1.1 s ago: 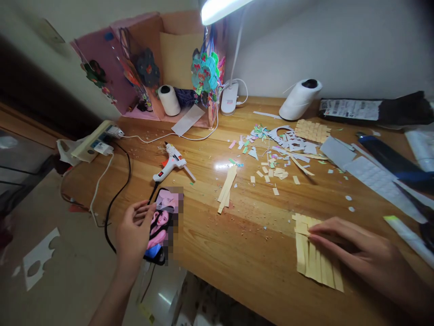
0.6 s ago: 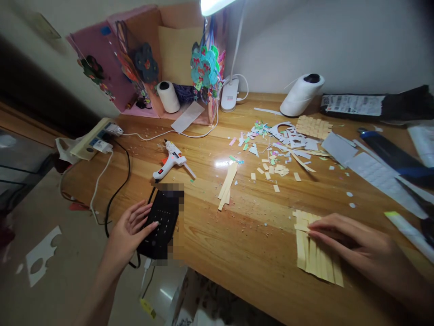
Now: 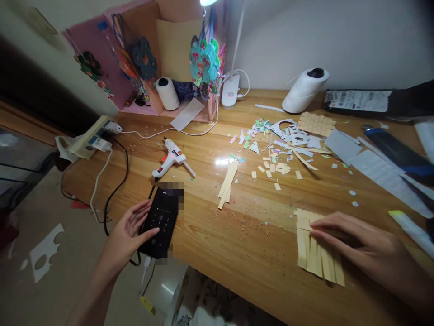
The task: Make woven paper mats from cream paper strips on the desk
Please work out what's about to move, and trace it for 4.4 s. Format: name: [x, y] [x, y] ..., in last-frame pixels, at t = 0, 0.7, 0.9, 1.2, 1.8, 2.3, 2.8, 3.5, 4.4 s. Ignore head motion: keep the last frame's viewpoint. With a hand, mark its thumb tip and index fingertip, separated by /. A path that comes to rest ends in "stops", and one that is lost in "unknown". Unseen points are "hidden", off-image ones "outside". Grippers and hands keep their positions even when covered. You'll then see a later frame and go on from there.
left hand: [158, 226]/[149, 204] [154, 220]/[148, 203] [160, 219]/[149, 202] [151, 214]/[145, 203] [306, 258]/[317, 250] [294, 268]/[313, 255] [146, 219]/[158, 201] [146, 262]/[153, 232] [162, 229]/[167, 198]
right hand: [316, 238]/[314, 230] [316, 238]/[312, 230] [316, 237]/[313, 231] [315, 236]/[313, 230] [325, 229]/[326, 229] [323, 224]/[321, 223] [314, 228]/[312, 225] stops

